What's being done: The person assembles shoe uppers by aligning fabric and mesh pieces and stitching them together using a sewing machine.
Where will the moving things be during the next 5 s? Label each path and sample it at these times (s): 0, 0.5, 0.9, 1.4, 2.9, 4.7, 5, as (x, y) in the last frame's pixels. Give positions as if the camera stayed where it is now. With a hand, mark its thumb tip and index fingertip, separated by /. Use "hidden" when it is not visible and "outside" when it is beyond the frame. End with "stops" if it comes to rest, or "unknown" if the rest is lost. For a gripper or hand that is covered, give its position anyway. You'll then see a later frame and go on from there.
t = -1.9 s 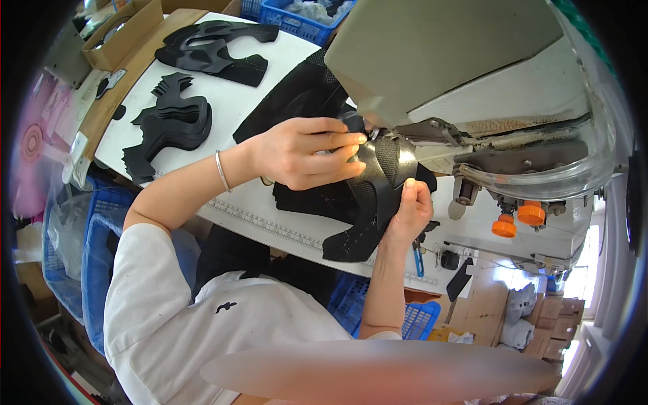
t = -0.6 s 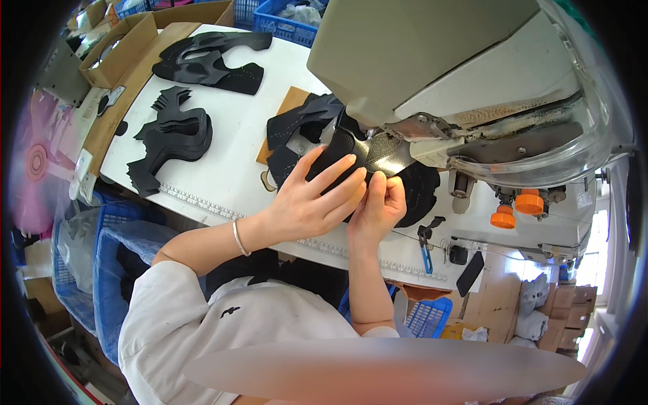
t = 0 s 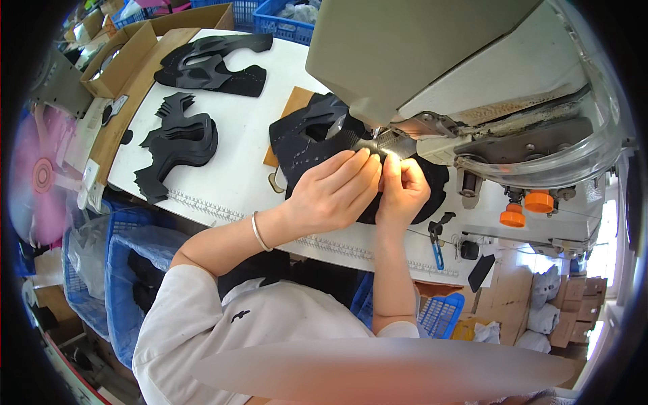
black mesh shoe upper: (349, 147) (350, 148) (357, 143) (364, 177) (315, 118) (216, 63) (215, 71)
left hand: (358, 188)/(373, 170) (368, 178)/(384, 161) (362, 177)/(371, 164) (351, 158)/(364, 148) (294, 179)/(286, 138) (177, 61)/(176, 56) (172, 76)/(170, 73)
right hand: (389, 158)/(386, 170) (410, 157)/(410, 147) (412, 168)/(404, 148) (396, 186)/(388, 165) (349, 178)/(340, 163) (363, 200)/(355, 187) (416, 150)/(421, 137)

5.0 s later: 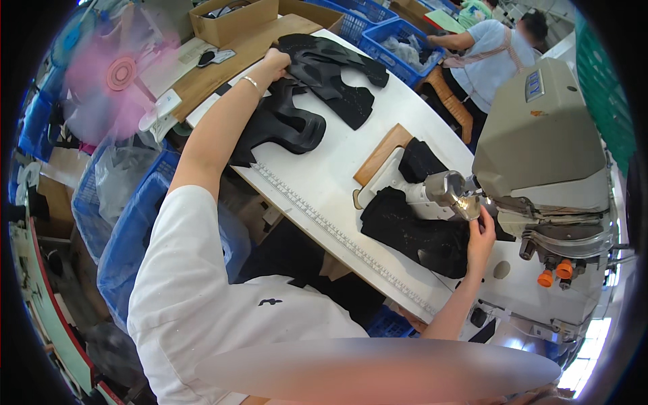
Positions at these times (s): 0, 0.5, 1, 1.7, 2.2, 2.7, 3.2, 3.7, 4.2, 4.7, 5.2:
black mesh shoe upper: (425, 235) (425, 235) (433, 255) (434, 224) (440, 235) (444, 231) (441, 230) (449, 230) (450, 226) (448, 224) (448, 220)
black curved overlay piece: (283, 124) (283, 124) (304, 154) (441, 263) (436, 259) (450, 258) (445, 259) (445, 264) (442, 264) (465, 260) (461, 255)
left hand: (287, 57)/(285, 54) (267, 89)/(282, 86) (306, 111)/(322, 111) (427, 222)/(444, 217) (438, 228)/(457, 218) (443, 228)/(455, 210) (444, 230)/(453, 209) (443, 210)/(449, 190) (442, 209)/(445, 189) (444, 209)/(447, 189) (439, 206)/(443, 188)
right hand: (474, 216)/(480, 207) (475, 217)/(485, 212) (471, 271)/(477, 267) (467, 222)/(471, 222) (468, 218)/(475, 210) (472, 212)/(477, 200) (480, 226)/(488, 220) (496, 263)/(498, 256) (476, 264)/(483, 266) (492, 278)/(500, 251) (471, 270)/(474, 265)

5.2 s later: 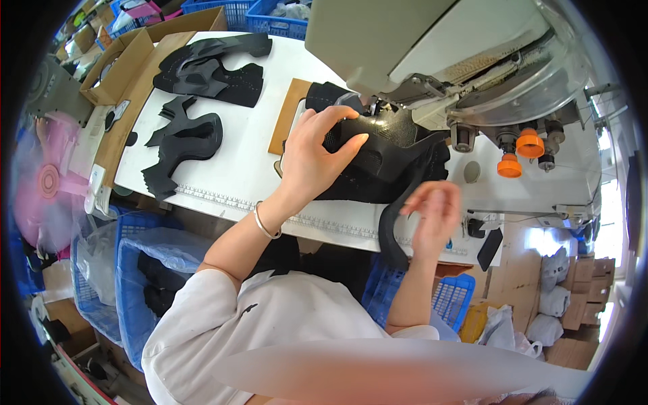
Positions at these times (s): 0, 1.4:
black curved overlay piece: (410, 177) (386, 172)
right hand: (430, 189)/(431, 181) (396, 168)/(411, 153)

